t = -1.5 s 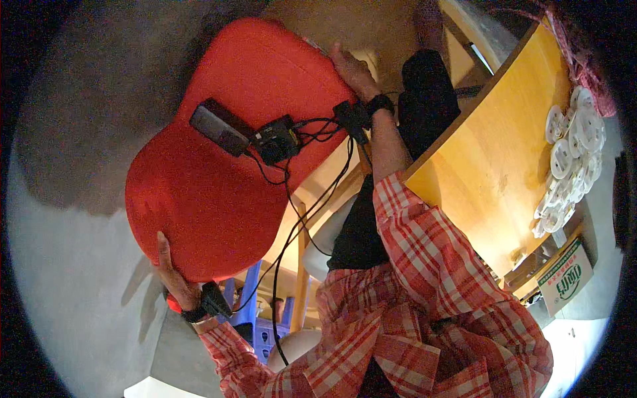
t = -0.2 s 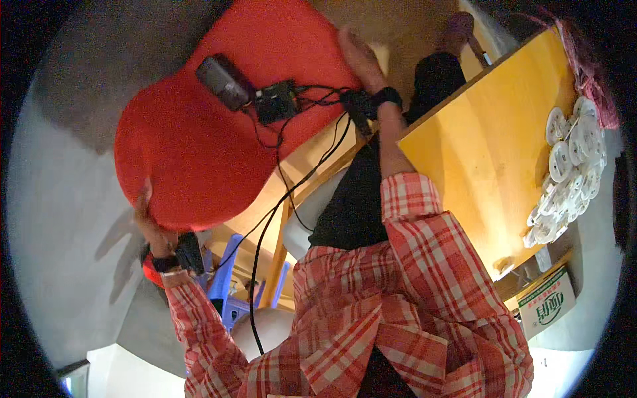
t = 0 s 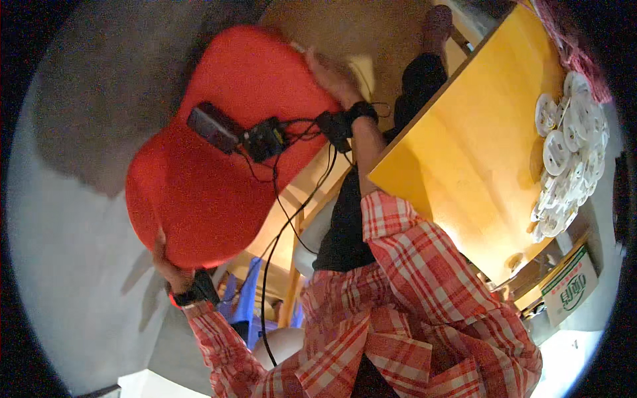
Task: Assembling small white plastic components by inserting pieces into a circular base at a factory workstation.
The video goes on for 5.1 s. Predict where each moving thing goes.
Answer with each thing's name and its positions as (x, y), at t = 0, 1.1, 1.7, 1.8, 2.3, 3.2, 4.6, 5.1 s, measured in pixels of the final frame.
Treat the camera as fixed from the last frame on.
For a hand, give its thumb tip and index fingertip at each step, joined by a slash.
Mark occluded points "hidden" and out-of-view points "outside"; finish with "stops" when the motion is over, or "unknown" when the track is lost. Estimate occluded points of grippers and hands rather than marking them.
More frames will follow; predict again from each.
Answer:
red padded chair: (229, 149) (231, 124) (236, 137) (236, 140) (235, 154) (246, 144) (246, 140) (241, 138)
left hand: (159, 236)/(167, 217) (151, 195)/(152, 182) (152, 190)/(159, 177) (153, 192)/(158, 178) (148, 202)/(150, 185) (145, 224)/(137, 206) (152, 220)/(140, 201) (139, 203)/(144, 185)
right hand: (307, 47)/(301, 51) (368, 49)/(369, 64) (298, 92)/(328, 57) (289, 127)/(308, 84) (387, 237)/(385, 224) (404, 244)/(388, 236) (380, 241)/(365, 223) (392, 260)/(392, 249)

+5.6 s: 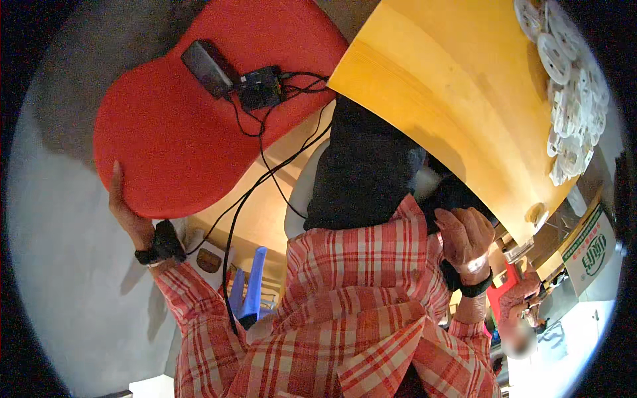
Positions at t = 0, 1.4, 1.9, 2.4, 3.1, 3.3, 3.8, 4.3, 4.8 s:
red padded chair: (209, 107) (208, 91) (228, 20) (225, 3) (210, 28) stops
left hand: (115, 172)/(122, 159) (132, 159)/(133, 150) (109, 51)/(120, 41) (115, 13)/outside (270, 68)/(263, 46) (288, 48)/(300, 6) (262, 18)/(257, 15) (266, 28)/(262, 6) (264, 26)/(257, 13)
right hand: (441, 225)/(442, 214) (437, 210)/(436, 204) (436, 212)/(437, 207) (440, 216)/(439, 209) (460, 258)/(461, 255) (460, 257)/(460, 254) (464, 252)/(464, 250) (465, 251)/(466, 251) (467, 250)/(469, 247)

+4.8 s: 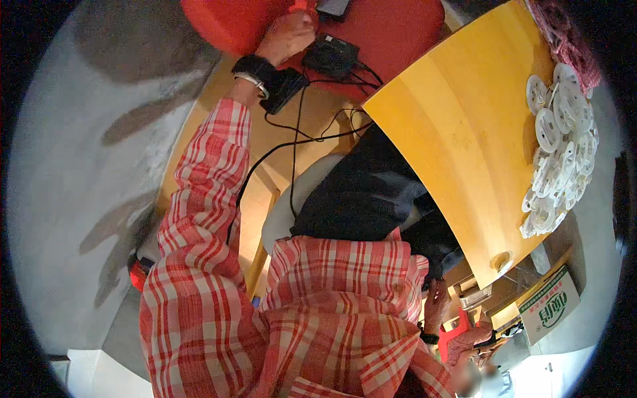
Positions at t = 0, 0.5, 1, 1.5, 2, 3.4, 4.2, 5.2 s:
dark gray power bank: (332, 6) hidden hidden hidden (305, 11) (283, 81) (324, 122) (334, 108)
small black electronic box with cables: (331, 57) (331, 57) (331, 57) (331, 57) (331, 57) (329, 86) (331, 68) (343, 68)
left hand: (319, 36)/(316, 22) outside (344, 7)/outside (330, 4)/outside (324, 22)/(283, 8) (293, 97)/(265, 70) (309, 130)/(336, 109) (324, 122)/(347, 97)
right hand: (433, 282)/(435, 280) (433, 283)/(434, 284) (431, 281)/(432, 283) (435, 261)/(436, 257) (324, 120)/(319, 89) (332, 102)/(335, 64) (324, 86)/(338, 41) (329, 111)/(345, 88)

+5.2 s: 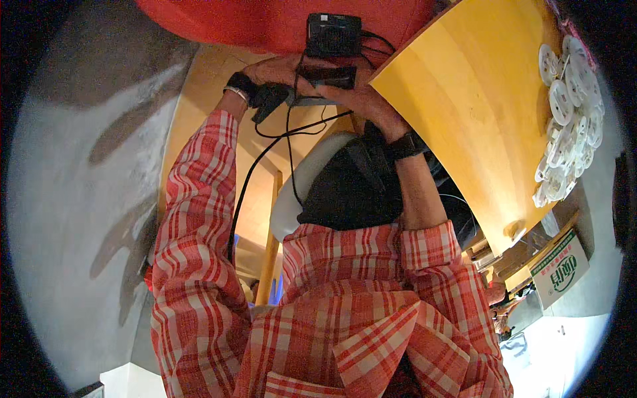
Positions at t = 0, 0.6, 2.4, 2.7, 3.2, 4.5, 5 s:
dark gray power bank: (324, 83) (338, 86) (342, 72) (326, 57) (326, 53) (320, 85) (319, 80)
left hand: (315, 99)/(337, 68) (314, 74)/(318, 71) (289, 50)/(300, 46) (289, 52)/(301, 48) (347, 94)/(350, 80) (348, 117)/(360, 102) (341, 124)/(352, 113)
right hand: (319, 87)/(334, 60) (332, 107)/(367, 74) (341, 85)/(398, 41) (323, 50)/outside (313, 46)/outside (306, 88)/(340, 65) (312, 82)/(346, 62)

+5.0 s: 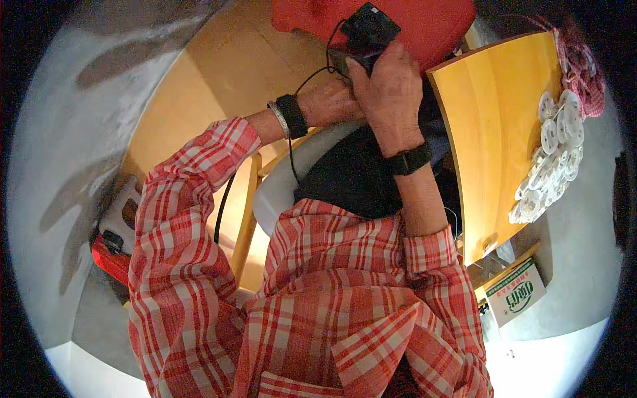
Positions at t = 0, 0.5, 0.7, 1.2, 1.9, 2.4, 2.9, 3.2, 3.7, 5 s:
dark gray power bank: (358, 61) (354, 57) (345, 55) (343, 62) (309, 63) (269, 60) (245, 63) (243, 54) (267, 58) (331, 72)
small black electronic box with cables: (370, 28) (370, 28) (370, 28) (370, 28) (361, 18) (370, 28) (381, 34) (384, 33) (386, 34) (402, 28)
left hand: (355, 111)/(367, 104) (335, 81)/(339, 72) (285, 46)/(286, 43) (322, 42)/(333, 46) (306, 59)/(309, 60) (269, 56)/(279, 61) (256, 60)/(264, 69) (265, 67)/(259, 60) (278, 65)/(279, 75) (309, 56)/(318, 56)
right hand: (351, 60)/(389, 54) (361, 55)/(377, 51) (360, 48)/(366, 44) (352, 56)/(362, 53) (348, 30)/(381, 1) (352, 43)/(391, 18) (368, 49)/(398, 28) (368, 53)/(401, 33) (362, 44)/(407, 24) (335, 99)/(336, 64)

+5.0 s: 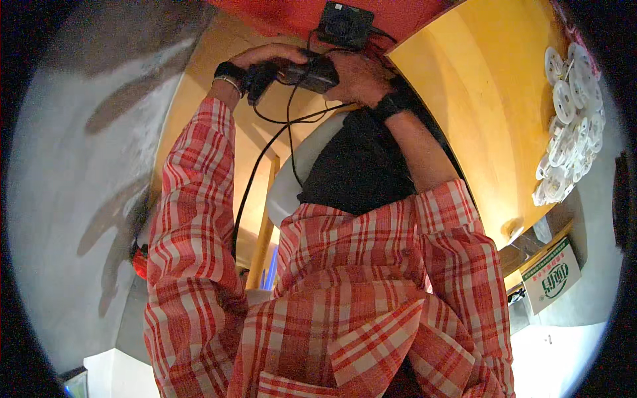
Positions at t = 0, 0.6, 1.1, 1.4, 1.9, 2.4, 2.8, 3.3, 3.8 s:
dark gray power bank: (309, 73) (319, 89) (322, 68) (302, 44) (288, 41) (265, 49) (271, 46) outside outside
small black electronic box with cables: (345, 25) (345, 25) (345, 25) (345, 25) (345, 25) (345, 25) (345, 25) (358, 6) (379, 3)
left hand: (280, 64)/(293, 59) (318, 37)/(321, 34) (296, 2)/outside (274, 29)/(301, 43) (300, 32)/(292, 22) (278, 52)/(256, 23) (265, 70)/(256, 26) outside outside
right hand: (319, 99)/(312, 62) (319, 112)/(344, 87) (331, 74)/(348, 53) (316, 38)/(289, 42) (286, 58)/(294, 37) (280, 103)/(296, 52) (302, 31)/outside (303, 12)/(313, 13) (277, 43)/(300, 12)

